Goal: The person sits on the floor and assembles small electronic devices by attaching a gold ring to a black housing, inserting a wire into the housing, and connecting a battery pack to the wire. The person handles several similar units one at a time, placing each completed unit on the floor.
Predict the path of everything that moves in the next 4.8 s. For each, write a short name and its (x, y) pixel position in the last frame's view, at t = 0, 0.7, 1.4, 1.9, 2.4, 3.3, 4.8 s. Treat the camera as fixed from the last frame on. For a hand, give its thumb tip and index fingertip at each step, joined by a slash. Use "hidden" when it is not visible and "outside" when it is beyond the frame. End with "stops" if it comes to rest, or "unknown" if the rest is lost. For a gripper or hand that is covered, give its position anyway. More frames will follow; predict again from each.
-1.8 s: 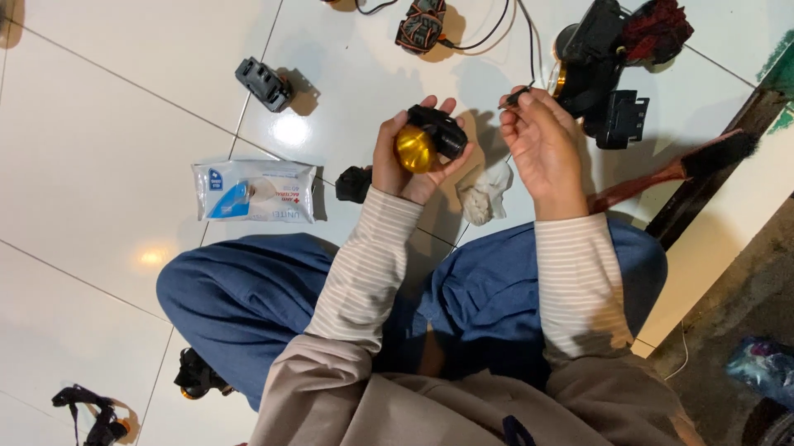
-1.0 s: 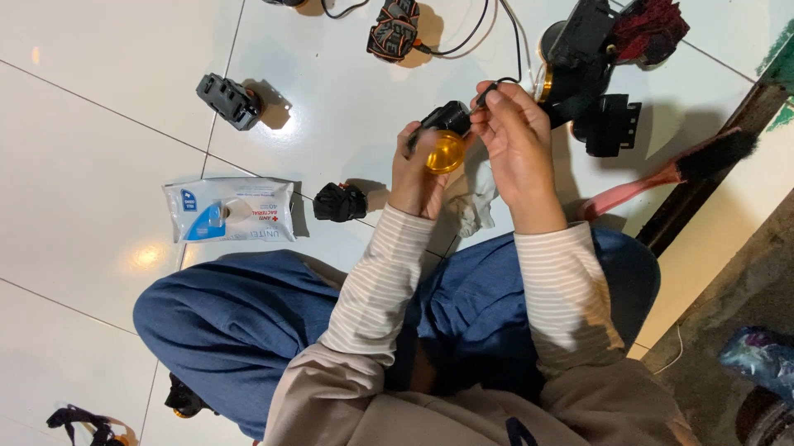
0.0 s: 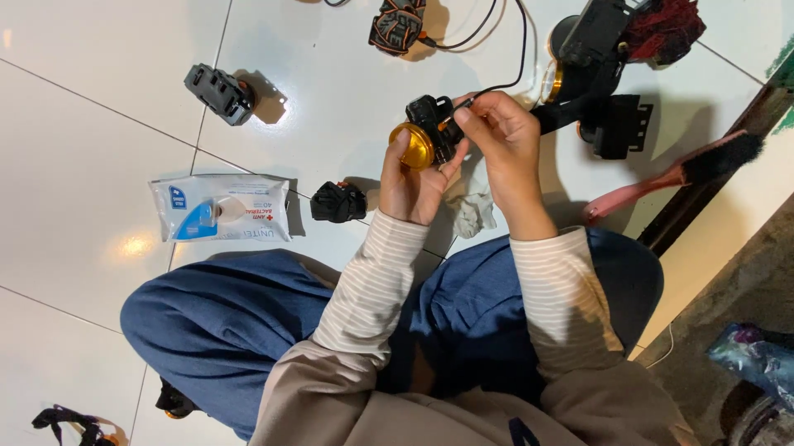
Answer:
left hand: (400, 121)/(429, 111) (388, 124)/(413, 108) (412, 126)/(415, 101) (404, 128)/(411, 104) (400, 128)/(418, 102) (453, 159)/(424, 110) (456, 153)/(418, 101)
right hand: (458, 108)/(462, 106) (452, 115)/(451, 108) (468, 100)/(473, 102) (474, 102)/(472, 102) (455, 108)/(460, 107) (454, 115)/(459, 116) (447, 110)/(448, 109)

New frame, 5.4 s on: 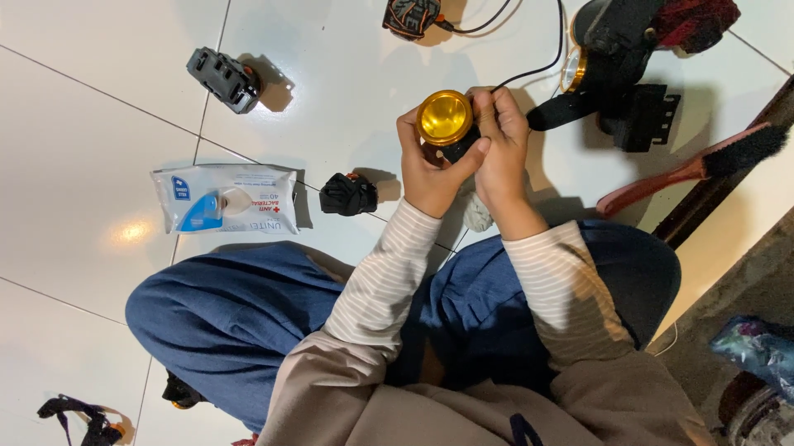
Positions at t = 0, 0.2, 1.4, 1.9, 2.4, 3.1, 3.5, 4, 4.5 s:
small black headlamp with gold reflector: (448, 124) (450, 122) (423, 141) stops
black headlamp wrapped in black strap: hidden hidden hidden hidden (386, 105) (434, 116) (437, 118) (447, 129) (440, 122)
black charging cable with barrel plug: (558, 55) (558, 55) (553, 52) (549, 64) (546, 67) (540, 66) (542, 68) (543, 67) (545, 78)
left hand: (484, 144)/(435, 111) (481, 141)/(433, 111) (434, 171)/(412, 96) (345, 10)/outside (413, 136)/(356, 59) (460, 148)/(409, 75) (473, 155)/(415, 82) (487, 161)/(425, 96) (477, 147)/(416, 91)
right hand: (481, 88)/(468, 110) (482, 89)/(468, 107) (530, 56)/(514, 68) (512, 69)/(511, 64) (495, 91)/(488, 78) (475, 99)/(477, 93) (472, 100)/(476, 96) (487, 101)/(476, 99) (546, 83)/(534, 83)

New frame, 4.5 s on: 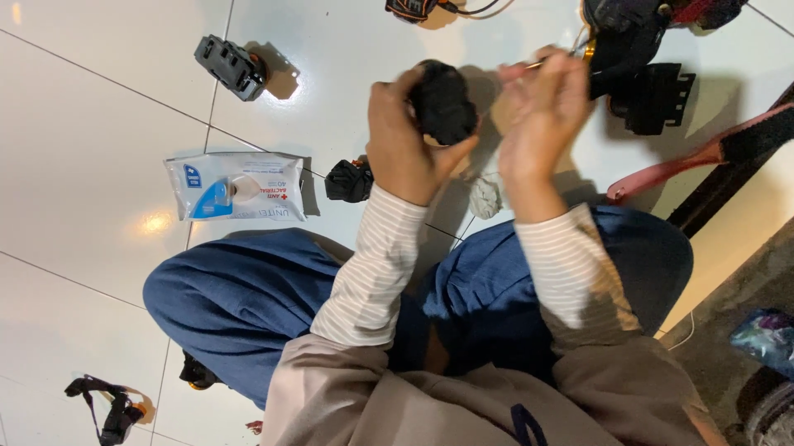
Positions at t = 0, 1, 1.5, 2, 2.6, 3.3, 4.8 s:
black headlamp wrapped in black strap: (443, 103) (309, 48) stops
headlamp with orange and grey patterned strap: (411, 7) (425, 6) (435, 44) (443, 54) (458, 62) (442, 57) (420, 91)
black charging cable with barrel plug: (552, 56) (539, 61) (553, 40) stops
black charging cable with barrel plug: (474, 11) (474, 11) (474, 11) (514, 18) (519, 9) (501, 8) (467, 28)
left hand: (481, 130)/(419, 72) (376, 25)/outside (446, 72)/(432, 3) (463, 82)/(444, 14) (469, 77)/(448, 29) (466, 76)/(427, 10) (450, 104)/(395, 55)
right hand: (553, 61)/(541, 63) (483, 103)/(492, 123) (472, 57)/(468, 48) (472, 42)/(461, 40) (479, 28)/(477, 60) (467, 34)/(455, 46) (480, 46)/(494, 84)

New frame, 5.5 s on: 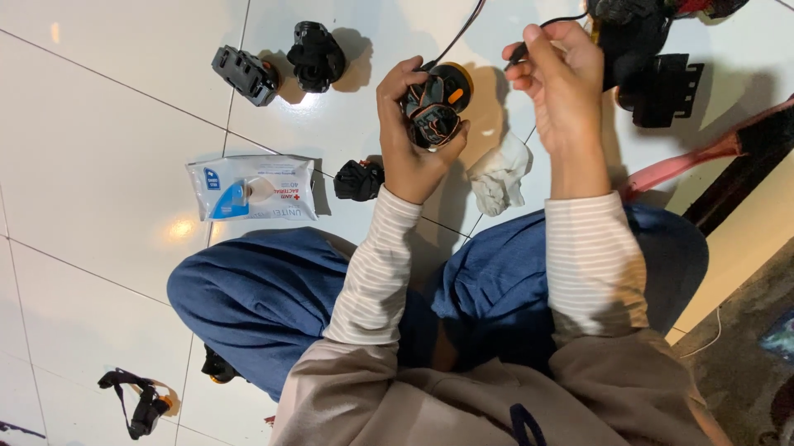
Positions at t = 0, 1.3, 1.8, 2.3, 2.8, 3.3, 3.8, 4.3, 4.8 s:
headlamp with orange and grey patterned strap: (435, 105) (445, 102) (447, 98) (442, 96) (455, 95) (434, 106) (366, 106) (382, 107) (395, 104)
black charging cable with barrel plug: (558, 20) (543, 20) (536, 40) (531, 43) (545, 39) (554, 31) stops
black charging cable with barrel plug: (460, 33) (460, 33) (460, 33) (460, 33) (460, 33) (460, 33) (460, 33) (477, 26) (463, 29)
left hand: (464, 122)/(422, 78) (480, 118)/(432, 61) (484, 109)/(433, 52) (479, 107)/(422, 44) (484, 101)/(449, 55) (473, 118)/(415, 68) (401, 116)/(335, 65) (413, 132)/(359, 73) (429, 121)/(367, 70)
right hand: (523, 35)/(528, 42) (469, 85)/(501, 76) (475, 74)/(488, 66) (469, 75)/(469, 72) (489, 63)/(488, 72) (504, 54)/(510, 74) (469, 64)/(453, 48) (449, 80)/(461, 76) (442, 63)/(445, 56)

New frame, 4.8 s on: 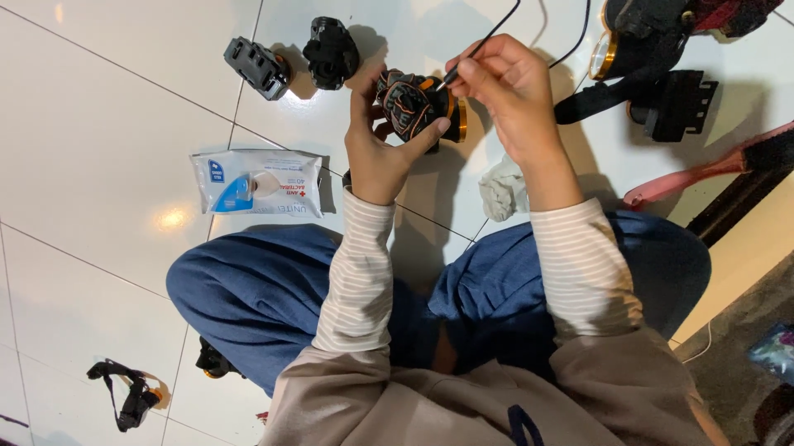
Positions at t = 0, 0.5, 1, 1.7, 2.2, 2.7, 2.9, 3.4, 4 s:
small black headlamp with gold reflector: (453, 120) (453, 120) (453, 120) (453, 120) (453, 120) (440, 120) (442, 121) (455, 138) (456, 127)
headlamp with orange and grey patterned strap: (409, 105) (416, 105) (416, 104) (422, 75) (406, 38) (400, 48) stops
black charging cable with barrel plug: (579, 41) (579, 41) (579, 41) (579, 41) (576, 39) (575, 49) (565, 60) (552, 68) (539, 64)
black charging cable with barrel plug: (489, 35) (485, 34) (484, 35) (483, 29) (443, 19) stops
left hand: (444, 125)/(383, 70) (451, 127)/(394, 62) (451, 128)/(395, 62) (453, 101)/(406, 36) (421, 64)/outside (444, 155)/(440, 93) (439, 141)/(436, 96) (455, 133)/(470, 111) (467, 108)/(476, 108)
right hand: (460, 67)/(463, 59) (457, 64)/(467, 61) (455, 69)/(465, 68) (470, 56)/(471, 52) (519, 65)/(528, 108) (534, 72)/(544, 80) (541, 84)/(555, 89) (509, 114)/(537, 101) (494, 117)/(520, 107)

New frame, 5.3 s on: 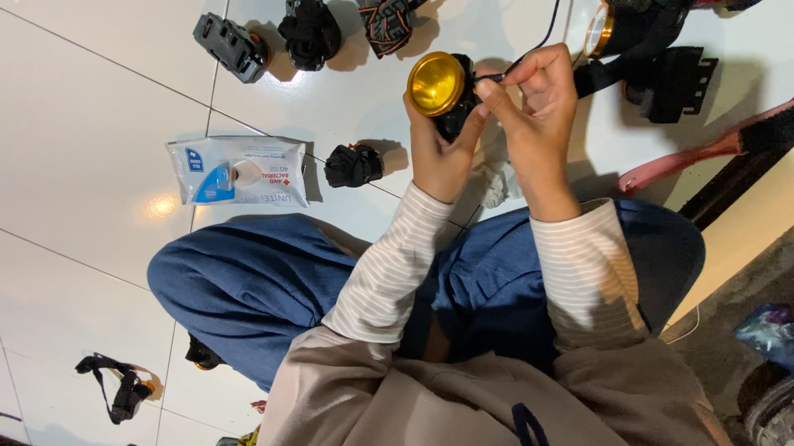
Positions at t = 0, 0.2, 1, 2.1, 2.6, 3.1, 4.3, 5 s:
small black headlamp with gold reflector: (443, 92) (447, 87) (481, 98) (153, 71) hidden hidden hidden hidden
black headlamp with bare mounting bracket: (230, 47) (230, 47) (230, 47) (230, 47) (230, 47) (230, 47) (433, 111) (452, 100)
black charging cable with barrel plug: (545, 40) (541, 38) (548, 39) (555, 34) (559, 28) (552, 28) (536, 40) (549, 33)
left hand: (483, 106)/(441, 74) (483, 105)/(440, 72) (509, 106)/(462, 86) (164, 80)/(156, 44) unknown
right hand: (482, 80)/(519, 77) (485, 80)/(519, 82) (509, 70)/(502, 73) (523, 69)/(508, 81) (521, 59)/(520, 65) (526, 60)/(519, 55) (474, 83)/(482, 78) (479, 74)/(491, 78)

